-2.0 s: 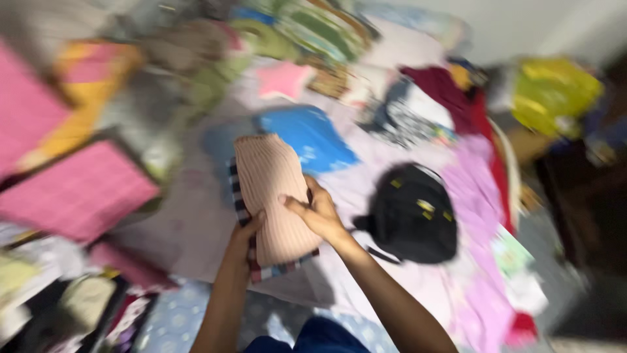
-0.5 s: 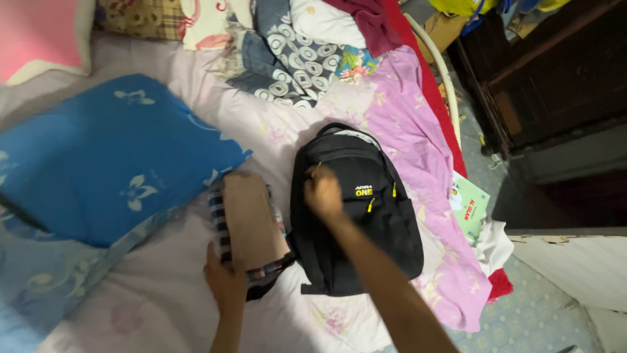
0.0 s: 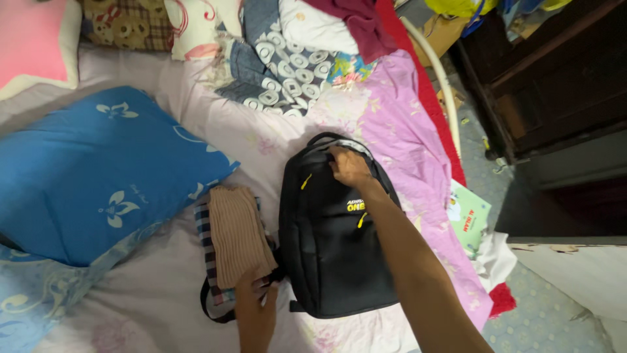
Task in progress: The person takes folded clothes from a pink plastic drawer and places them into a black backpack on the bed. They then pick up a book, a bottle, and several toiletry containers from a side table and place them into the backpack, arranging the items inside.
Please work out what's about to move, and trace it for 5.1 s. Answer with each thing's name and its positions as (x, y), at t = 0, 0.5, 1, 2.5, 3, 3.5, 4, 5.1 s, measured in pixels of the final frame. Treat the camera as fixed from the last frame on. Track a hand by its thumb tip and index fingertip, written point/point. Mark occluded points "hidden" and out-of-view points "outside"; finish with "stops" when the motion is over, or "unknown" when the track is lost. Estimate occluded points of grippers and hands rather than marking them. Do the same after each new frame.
black backpack: (338, 230) (381, 214) (373, 223) (405, 244) (361, 266) (365, 267) (366, 270) (366, 276)
folded beige ribbed garment: (238, 235) (238, 239) (238, 239) (238, 239) (238, 239) (231, 237) (235, 235) (353, 266)
folded plaid cloth: (212, 250) (209, 267) stops
left hand: (274, 285)/(255, 268) (350, 208)/(335, 190) (316, 274)/(329, 255) (339, 271)/(346, 232) (260, 265)/(252, 254) (242, 248)/(204, 241) (251, 245)/(216, 251) (365, 282)/(348, 272)
right hand: (329, 161)/(330, 148) (446, 148)/(449, 139) (412, 319)/(408, 310) (587, 347)/(531, 329) (466, 316)/(429, 310) (467, 314)/(424, 305) (469, 325)/(432, 306) outside

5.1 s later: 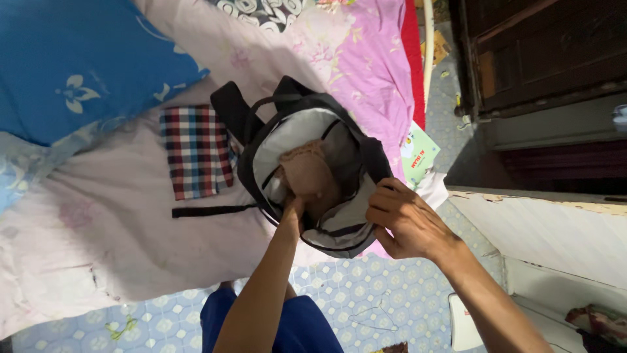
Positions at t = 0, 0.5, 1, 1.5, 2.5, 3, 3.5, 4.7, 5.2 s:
black backpack: (313, 172) (312, 173) (303, 177) (308, 184) (337, 173) (325, 168) (311, 169) (320, 166) (320, 163)
folded beige ribbed garment: (309, 175) (312, 188) (303, 186) (314, 198) (323, 180) (309, 179) (309, 187) stops
folded plaid cloth: (197, 152) (197, 152) (197, 152) (197, 152) (197, 152) (197, 152) (185, 158) (298, 181) (307, 158)
left hand: (318, 191)/(305, 185) (311, 187)/(300, 187) (304, 173)/(295, 167) (309, 190)/(306, 188) (295, 183)/(295, 164) (299, 193)/(309, 179) (204, 162)/(167, 157) (279, 171)/(295, 147) (305, 129)/(322, 113)
right hand: (377, 228)/(380, 224) (377, 212)/(373, 209) (370, 220)/(369, 219) (380, 237)/(375, 234) (423, 188)/(418, 182) (398, 202)/(385, 187) (362, 193)/(378, 172) (391, 192)/(390, 167) (375, 194)/(373, 170)

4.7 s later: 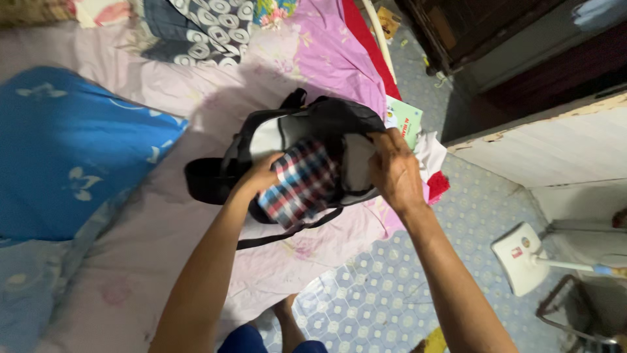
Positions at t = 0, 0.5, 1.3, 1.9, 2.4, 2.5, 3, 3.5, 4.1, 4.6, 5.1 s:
black backpack: (309, 157) (308, 148) (318, 135) (290, 145) (320, 148) (322, 154) (315, 158) (320, 160) (285, 201) (285, 201) (286, 169)
folded plaid cloth: (298, 182) (298, 161) (307, 162) (294, 168) hidden hidden hidden hidden hidden hidden hidden
green book: (403, 120) (403, 120) (403, 120) (403, 120) (403, 120) (403, 120) (401, 125) (429, 112) (342, 134) (138, 197) (157, 215)
left hand: (277, 181)/(284, 154) (287, 135)/(297, 116) (299, 136)/(294, 130) (303, 174)/(304, 153) (292, 192)/(305, 184) (284, 191)/(293, 186) (281, 189)/(272, 198) (289, 191)/(280, 205) (214, 169)/(237, 162) (96, 238)/(83, 211) (117, 247)/(110, 225)
right hand: (379, 156)/(369, 133) (367, 163)/(356, 143) (357, 166)/(349, 144) (323, 168)/(315, 147) (338, 166)/(342, 152) (382, 137)/(381, 128) (402, 140)/(403, 147) (449, 125)/(459, 121) (407, 163)/(412, 153) (236, 187)/(259, 179) (300, 178)/(302, 160)

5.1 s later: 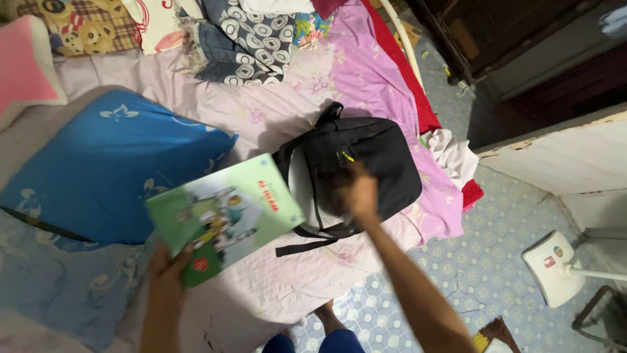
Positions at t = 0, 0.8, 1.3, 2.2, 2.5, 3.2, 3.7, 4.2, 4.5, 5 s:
black backpack: (348, 176) (350, 176) (351, 173) (349, 173) (347, 164) (336, 144) (336, 144) (336, 144) hidden hidden
green book: (227, 218) (337, 169) (353, 180) (329, 188) hidden hidden hidden hidden hidden hidden
left hand: (191, 246)/(183, 226) (323, 174)/(312, 162) (346, 182)/(345, 166) (311, 237)/(310, 226) (272, 274)/(272, 264) outside (419, 305)/(408, 324) outside outside outside
right hand: (345, 185)/(348, 168) (411, 158)/(409, 147) (395, 169)/(397, 158) (349, 182)/(351, 170) (312, 207)/(313, 199) (237, 339)/(244, 331) (446, 290)/(435, 303) outside outside outside

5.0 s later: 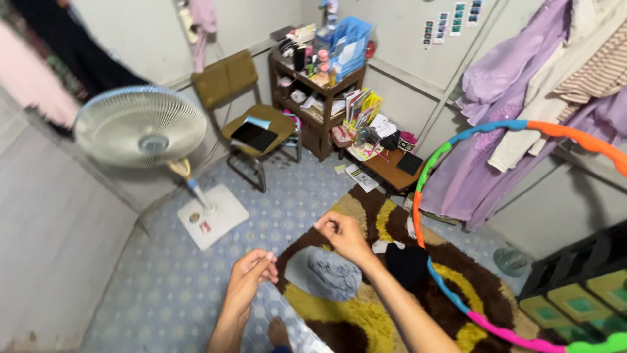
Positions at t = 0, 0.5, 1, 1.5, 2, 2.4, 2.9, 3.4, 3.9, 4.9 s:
small green bottle: hidden (310, 63) (310, 63) (310, 63) (310, 63) (306, 66) (301, 69) (272, 27) (193, 60) outside
small yellow spray bottle: hidden (332, 77) (332, 77) (332, 77) (332, 77) (331, 84) (329, 73) (288, 23) (206, 57) outside
left hand: (269, 256)/(274, 263) (283, 157)/(284, 165) (282, 96)/(284, 101) (289, 85)/(289, 90) (299, 91)/(299, 90) (311, 84)/(312, 77) (302, 71)/(301, 67) (270, 20)/(267, 20) (195, 62)/(185, 59) outside
right hand: (320, 224)/(319, 227) (327, 169)/(325, 172) (322, 104)/(323, 108) (325, 82)/(327, 85) (332, 87)/(338, 86) (329, 85)/(334, 88) (332, 75)/(336, 76) (290, 22)/(292, 18) (204, 55)/(197, 53) outside

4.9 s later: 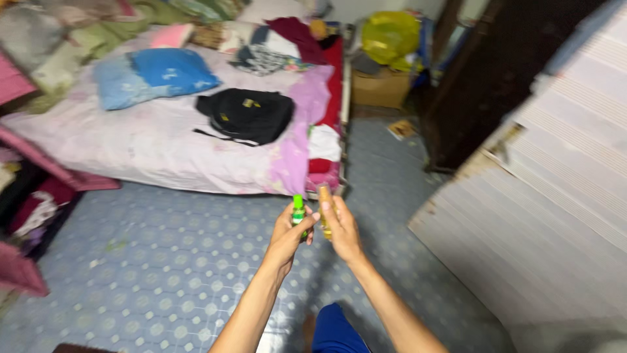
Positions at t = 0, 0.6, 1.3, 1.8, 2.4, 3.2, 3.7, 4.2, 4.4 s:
black backpack: (247, 116) (247, 116) (247, 116) (243, 113) (252, 126) (278, 121) (290, 118) (303, 136) (303, 134)
small green bottle: (299, 216) (219, 130) (152, 96) (163, 80) (176, 85) (263, 95) (299, 107) (310, 121) (311, 123)
small yellow spray bottle: (326, 213) (232, 125) (160, 92) (168, 72) (180, 79) (267, 95) (301, 106) (310, 122) (311, 124)
left hand: (318, 216)/(311, 212) (238, 132)/(234, 130) (166, 98)/(168, 98) (173, 81)/(177, 84) (183, 89)/(189, 93) (269, 99)/(276, 99) (300, 115)/(308, 108) (308, 130)/(319, 122) (307, 133)/(320, 125)
right hand: (325, 203)/(319, 200) (232, 121)/(226, 126) (171, 94)/(168, 99) (205, 111)/(205, 107) (228, 116)/(226, 114) (294, 93)/(296, 88) (316, 90)/(319, 85) (331, 117)/(333, 124) (325, 125)/(333, 126)

